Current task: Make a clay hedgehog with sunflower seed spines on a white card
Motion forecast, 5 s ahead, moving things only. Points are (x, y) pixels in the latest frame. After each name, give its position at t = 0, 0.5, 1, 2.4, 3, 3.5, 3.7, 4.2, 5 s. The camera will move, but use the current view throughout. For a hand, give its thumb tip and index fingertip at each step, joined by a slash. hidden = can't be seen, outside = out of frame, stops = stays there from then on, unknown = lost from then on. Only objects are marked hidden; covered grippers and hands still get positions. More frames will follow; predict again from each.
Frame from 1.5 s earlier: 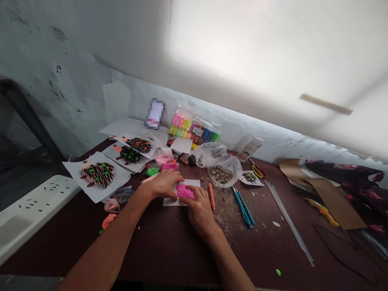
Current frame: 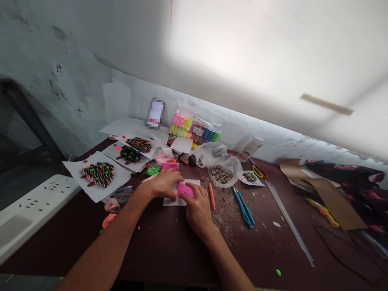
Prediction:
right hand: (186, 199)/(176, 192) (187, 200)/(174, 192) (192, 198)/(179, 191) (194, 200)/(183, 196) (191, 202)/(178, 194) (189, 201)/(177, 191) (186, 202)/(175, 193) (187, 203)/(175, 193) (198, 198)/(186, 195)

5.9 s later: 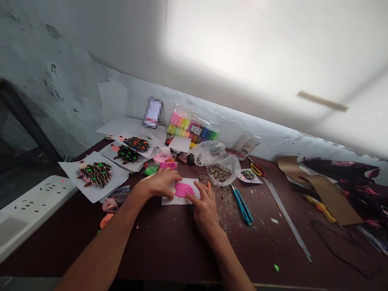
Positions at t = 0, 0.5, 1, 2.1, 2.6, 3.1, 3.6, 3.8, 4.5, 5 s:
right hand: (195, 199)/(183, 195) (202, 199)/(188, 194) (193, 201)/(182, 197) (182, 192)/(188, 184) (182, 191)/(189, 182) (186, 191)/(196, 181) (191, 187)/(201, 180) (189, 190)/(200, 181) (192, 184)/(197, 179) (190, 200)/(179, 193)

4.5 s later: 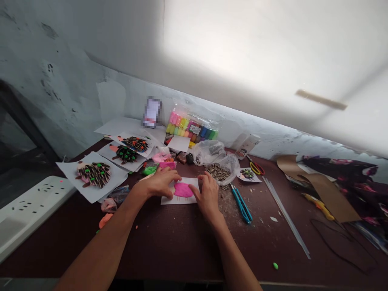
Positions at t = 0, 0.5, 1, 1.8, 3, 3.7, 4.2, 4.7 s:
small bag of pink clay: (168, 165) (168, 165) (168, 165) (168, 165) (170, 165) (186, 175) stops
left hand: (170, 196)/(181, 183) (170, 196)/(180, 182) (169, 195)/(181, 182) (170, 189)/(180, 180) (167, 167)/(173, 160) (188, 180)/(193, 171) (187, 180)/(194, 172) (188, 182)/(195, 175)
right hand: (192, 183)/(196, 178) (190, 199)/(178, 193) (200, 194)/(189, 185) (190, 195)/(179, 186) (197, 176)/(194, 179) (192, 179)/(190, 178) (192, 179)/(190, 179) (192, 180)/(193, 180)

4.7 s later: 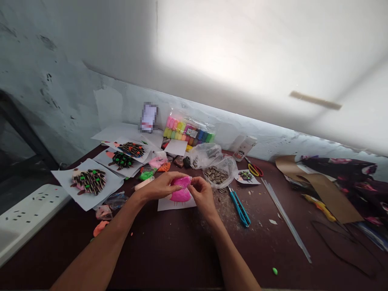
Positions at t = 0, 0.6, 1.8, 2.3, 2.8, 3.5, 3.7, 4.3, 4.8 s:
small bag of pink clay: (182, 182) (181, 182) (171, 174) (168, 172) (164, 171) stops
left hand: (184, 187)/(191, 178) (183, 186)/(189, 178) (172, 174)/(177, 174) (176, 176)/(181, 173) (182, 182)/(185, 180) (178, 199)/(188, 191) (177, 199)/(188, 191) (177, 199)/(188, 191) (177, 200)/(189, 188)
right hand: (188, 184)/(189, 184) (189, 183)/(184, 182) (199, 184)/(195, 183) (197, 192)/(192, 194) (192, 191)/(190, 194) (193, 196)/(189, 199) (191, 196)/(188, 199) (193, 193)/(190, 195) (192, 202)/(185, 201)

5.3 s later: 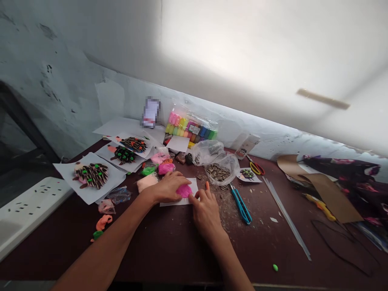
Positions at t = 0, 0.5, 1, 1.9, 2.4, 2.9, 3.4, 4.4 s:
pink clay hedgehog body: (184, 191) (181, 190) (178, 189) stops
left hand: (180, 197)/(191, 185) (168, 188)/(185, 179) (168, 194)/(183, 180) stops
right hand: (195, 201)/(187, 198) (197, 196)/(184, 189) (184, 190)/(175, 188) (178, 190)/(172, 191) (184, 188)/(174, 186) (179, 189)/(172, 187) (181, 189)/(172, 186) (178, 192)/(173, 191)

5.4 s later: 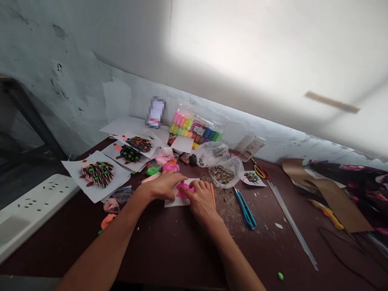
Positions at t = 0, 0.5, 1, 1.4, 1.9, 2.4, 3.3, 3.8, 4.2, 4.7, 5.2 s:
right hand: (186, 193)/(179, 188) (186, 193)/(177, 189) (187, 194)/(176, 189) (185, 192)/(175, 185) (186, 193)/(175, 186) (187, 196)/(177, 190) (188, 197)/(179, 189) (193, 194)/(183, 186) (193, 191)/(184, 184) (186, 196)/(177, 188) (197, 191)/(190, 182)

